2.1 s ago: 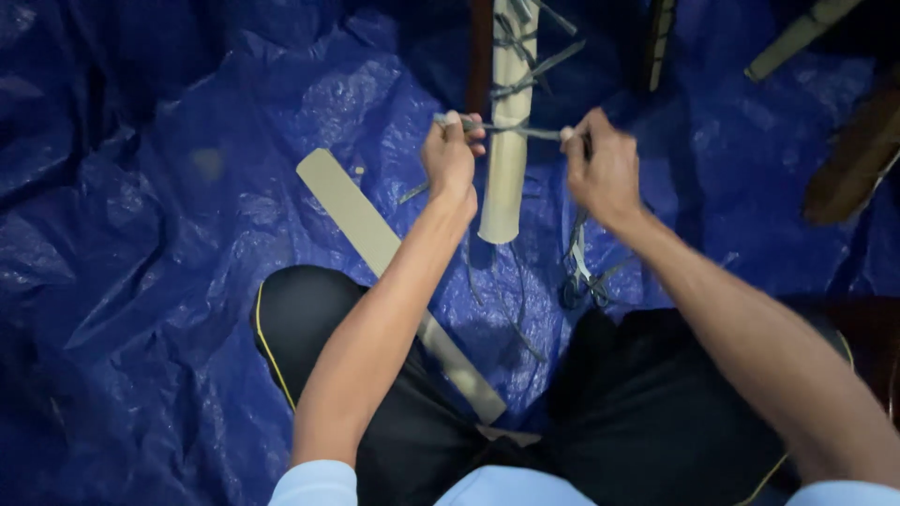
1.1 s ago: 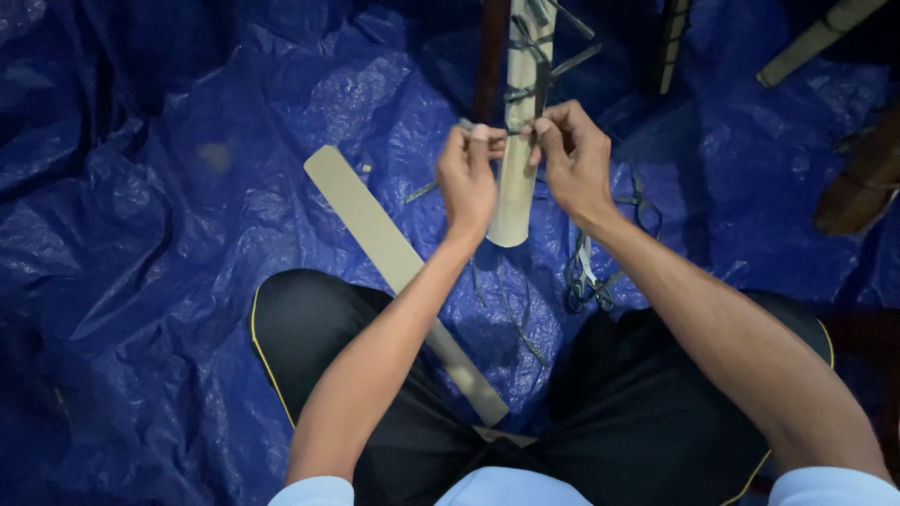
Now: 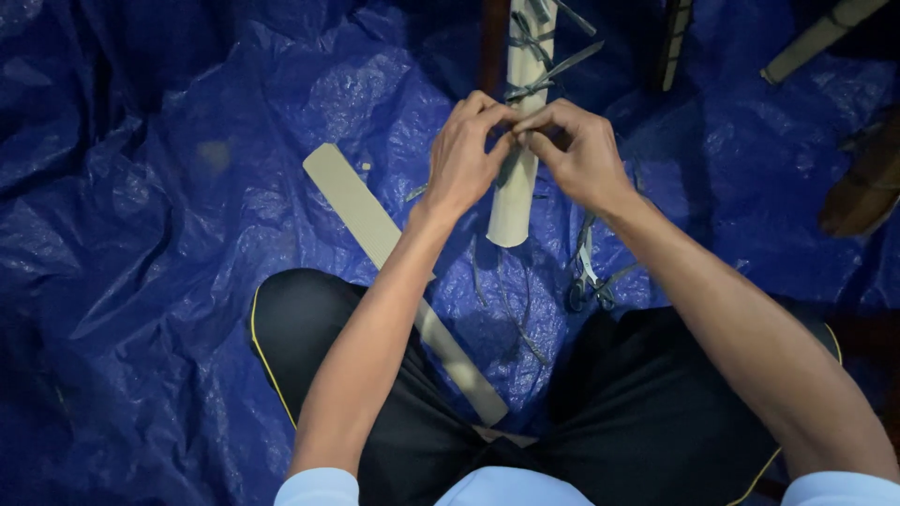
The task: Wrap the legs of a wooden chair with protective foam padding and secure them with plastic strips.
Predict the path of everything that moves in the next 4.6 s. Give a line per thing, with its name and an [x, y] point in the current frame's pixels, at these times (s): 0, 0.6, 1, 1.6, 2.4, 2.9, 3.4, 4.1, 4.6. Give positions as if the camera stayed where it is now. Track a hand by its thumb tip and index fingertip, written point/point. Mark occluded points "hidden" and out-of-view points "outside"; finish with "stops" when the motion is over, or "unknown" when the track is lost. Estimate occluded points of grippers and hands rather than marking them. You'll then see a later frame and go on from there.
grey plastic strip: [517, 132] [528, 134] [533, 136] [535, 130] [524, 124] stops
grey plastic strip: [416, 193] [416, 193] [416, 193] [416, 193] hidden hidden [441, 176] [439, 200] [450, 213]
left hand: [514, 136]/[517, 114] [517, 129]/[509, 120] [521, 123]/[529, 112] [514, 116]/[510, 106] [501, 114]/[498, 104] [487, 103]/[487, 97] [442, 208]/[433, 192] [436, 242]/[432, 224] [439, 224]/[431, 222]
right hand: [525, 138]/[521, 130] [534, 136]/[543, 120] [542, 126]/[549, 122] [545, 130]/[544, 119] [552, 132]/[551, 127] [561, 142]/[566, 127] [587, 205]/[597, 198] [571, 202]/[581, 199] [580, 195]/[587, 190]

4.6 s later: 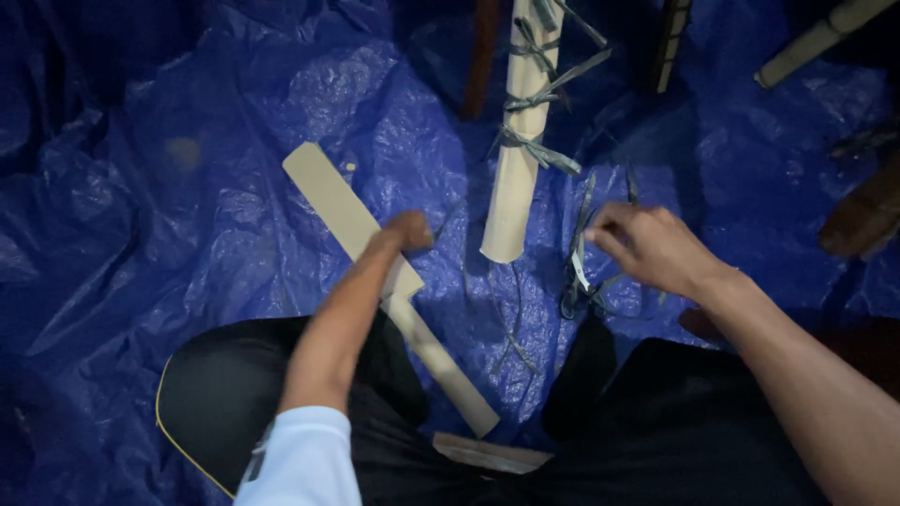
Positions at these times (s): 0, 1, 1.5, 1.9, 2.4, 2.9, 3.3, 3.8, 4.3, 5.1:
grey plastic strip: [442, 225] [463, 170] [493, 180] [480, 198] [507, 233] [519, 213] [520, 211] [530, 231] [520, 230] [524, 226]
left hand: [429, 236]/[420, 233] [446, 169]/[455, 159] [486, 178]/[485, 181] [449, 203]/[445, 201] [470, 226]/[461, 224] [511, 253]/[504, 245] [520, 248]/[509, 238] [553, 243]/[539, 239] [546, 240]/[532, 233] [532, 236]/[533, 223]
right hand: [589, 243]/[597, 234] [635, 181]/[624, 183] [547, 194]/[547, 191] [593, 208]/[591, 204] [556, 236]/[541, 229] [531, 223]/[527, 215] [534, 221]/[535, 216] [744, 132]/[725, 142] outside [568, 219]/[574, 224]

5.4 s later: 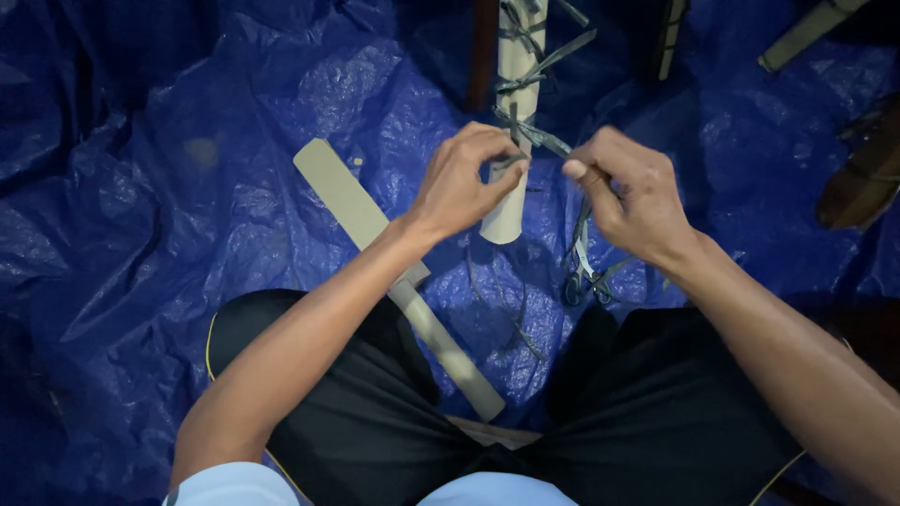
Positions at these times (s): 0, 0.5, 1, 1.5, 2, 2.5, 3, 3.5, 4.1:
grey plastic strip: [506, 163] [507, 161] [506, 157] [509, 167] [507, 171] [509, 161] [507, 173] [530, 163] [517, 174]
left hand: [525, 171]/[520, 161] [524, 165]/[515, 166] [522, 164]/[510, 163] [520, 176]/[512, 171] [514, 182]/[508, 173] [503, 185]/[495, 175] [522, 222]/[517, 216] [530, 150]/[517, 151] [505, 162]/[510, 162]
right hand: [569, 163]/[573, 170] [643, 117]/[634, 147] unknown

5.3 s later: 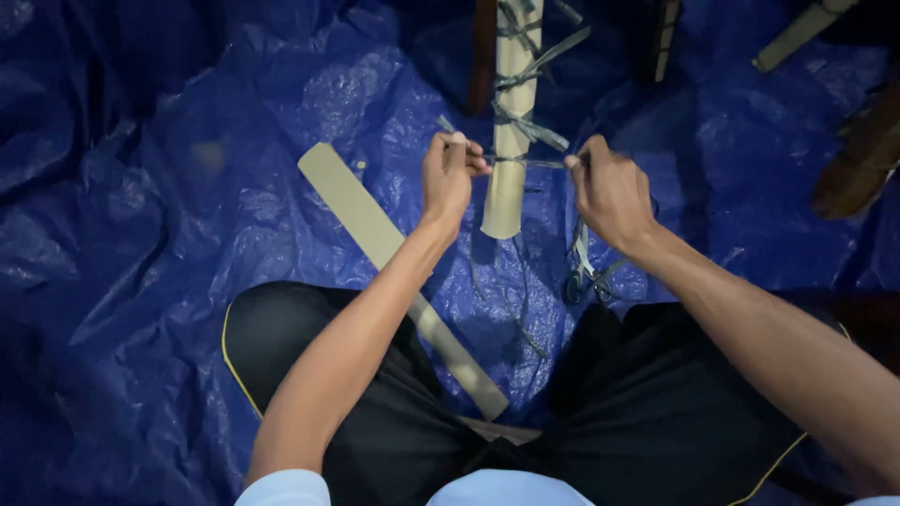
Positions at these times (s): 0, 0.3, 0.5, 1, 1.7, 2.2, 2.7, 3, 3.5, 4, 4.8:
grey plastic strip: [512, 160] [530, 171] [507, 165] [502, 160] [509, 161] [509, 157] [505, 167] [504, 163] [501, 164] [497, 166] [508, 170]
left hand: [458, 135]/[467, 147] [526, 179]/[528, 156] [516, 170]/[514, 164] [476, 153]/[481, 140] [499, 155]/[517, 127] [497, 133]/[504, 128] [506, 137]/[516, 133] [492, 146]/[502, 128] [472, 170]/[473, 169] [484, 158]/[491, 150] [502, 166]/[495, 156]
right hand: [569, 161]/[585, 160] [534, 183]/[546, 175] [518, 176]/[521, 157] [525, 163]/[514, 162] [512, 170]/[511, 166] [525, 148]/[524, 151] [509, 177]/[509, 160] [515, 170]/[509, 159] [518, 158]/[514, 156] [519, 163]/[509, 167] [517, 175]/[521, 163]

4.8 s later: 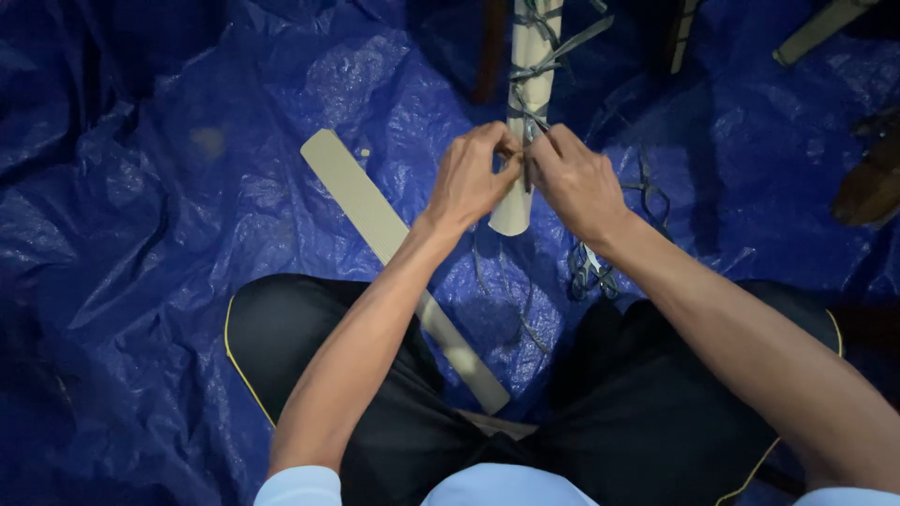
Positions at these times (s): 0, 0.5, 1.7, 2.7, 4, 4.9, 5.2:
grey plastic strip: [525, 160] [535, 154] [529, 140] stops
grey plastic strip: [526, 325] [526, 325] [526, 325] [535, 242] [663, 117] [560, 84] [542, 86]
left hand: [519, 156]/[512, 146] [524, 147]/[532, 136] [471, 177]/[470, 170] [542, 250]/[539, 240] [564, 241]/[567, 226] [560, 92]/[556, 94] [537, 83]/[543, 80]
right hand: [534, 166]/[539, 154] [539, 159]/[554, 153] [595, 206]/[608, 193] [608, 207]/[619, 202] [663, 120]/[648, 140] [562, 113]/[563, 116] [558, 105]/[557, 106]

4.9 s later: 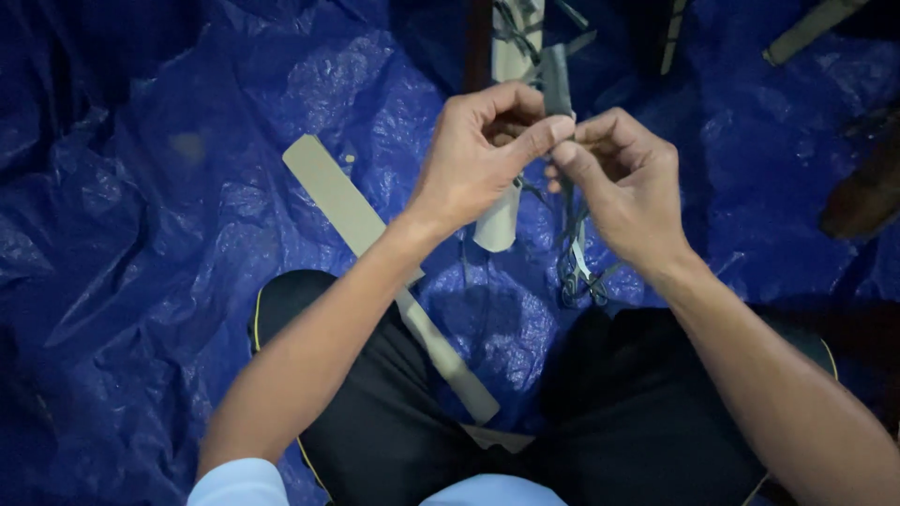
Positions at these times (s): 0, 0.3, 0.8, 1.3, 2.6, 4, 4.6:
grey plastic strip: [561, 119] [543, 122] [540, 126] [545, 135] [578, 154] [509, 203] [501, 207]
left hand: [560, 126]/[556, 126] [536, 116]/[543, 111] [537, 126]/[523, 122] [535, 127]/[535, 119] [463, 120]/[468, 113] [487, 212]/[479, 212] [504, 242]/[499, 236]
right hand: [562, 146]/[563, 146] [557, 136]/[556, 135] [531, 154]/[561, 142] [529, 161]/[573, 158] [605, 158]/[600, 161] [531, 202]/[530, 192] [519, 212]/[515, 201]

